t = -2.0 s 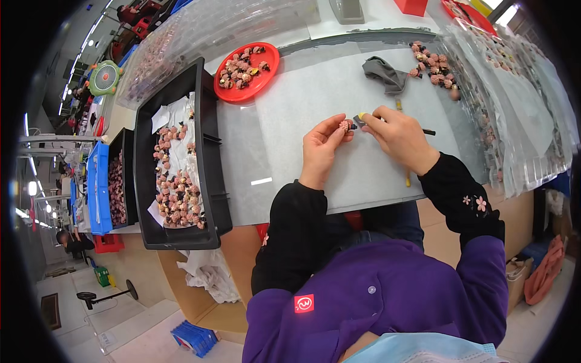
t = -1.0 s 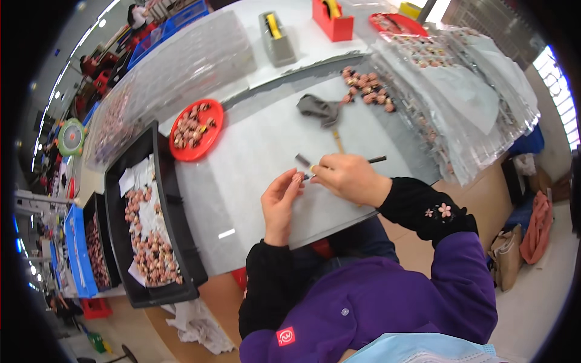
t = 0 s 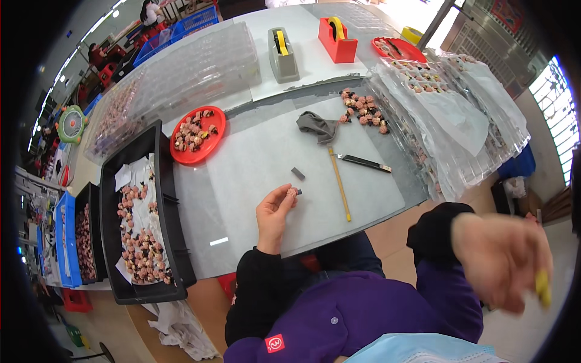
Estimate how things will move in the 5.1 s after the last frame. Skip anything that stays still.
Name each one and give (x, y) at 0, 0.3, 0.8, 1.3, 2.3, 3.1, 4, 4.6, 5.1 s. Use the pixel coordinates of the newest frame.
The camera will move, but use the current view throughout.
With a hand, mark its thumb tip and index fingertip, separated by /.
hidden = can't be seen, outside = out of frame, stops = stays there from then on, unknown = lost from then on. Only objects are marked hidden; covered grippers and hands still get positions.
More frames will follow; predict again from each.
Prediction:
black craft knife: (361, 162) (361, 162) (361, 162) (361, 162) (361, 162) (361, 162) (328, 183) stops
right hand: (519, 309)/(537, 298) (513, 352)/(509, 360) (515, 336)/(509, 348) (518, 337)/(511, 348) (502, 355)/outside unknown

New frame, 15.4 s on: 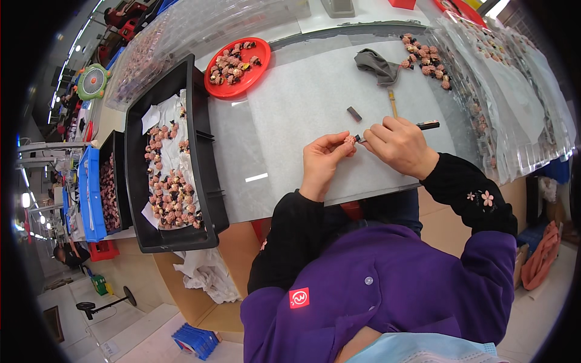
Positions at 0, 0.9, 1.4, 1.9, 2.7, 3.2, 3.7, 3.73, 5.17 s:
small pink-haired figurine: hidden (352, 141) (352, 139) (352, 140) (351, 138) (336, 129) (336, 127) (336, 127) hidden
black craft knife: (399, 132) (400, 133) (399, 132) (400, 132) (433, 121) (390, 116) (384, 122) stops
thin bamboo brush: (398, 133) (398, 133) (398, 133) (398, 133) (414, 122) (435, 121) stops
right hand: (371, 143)/(374, 137) (371, 143)/(373, 135) (370, 142)/(373, 135) (370, 142)/(374, 137) (409, 120)/(411, 109) (362, 123)/(361, 112) (355, 129)/(357, 118) stops

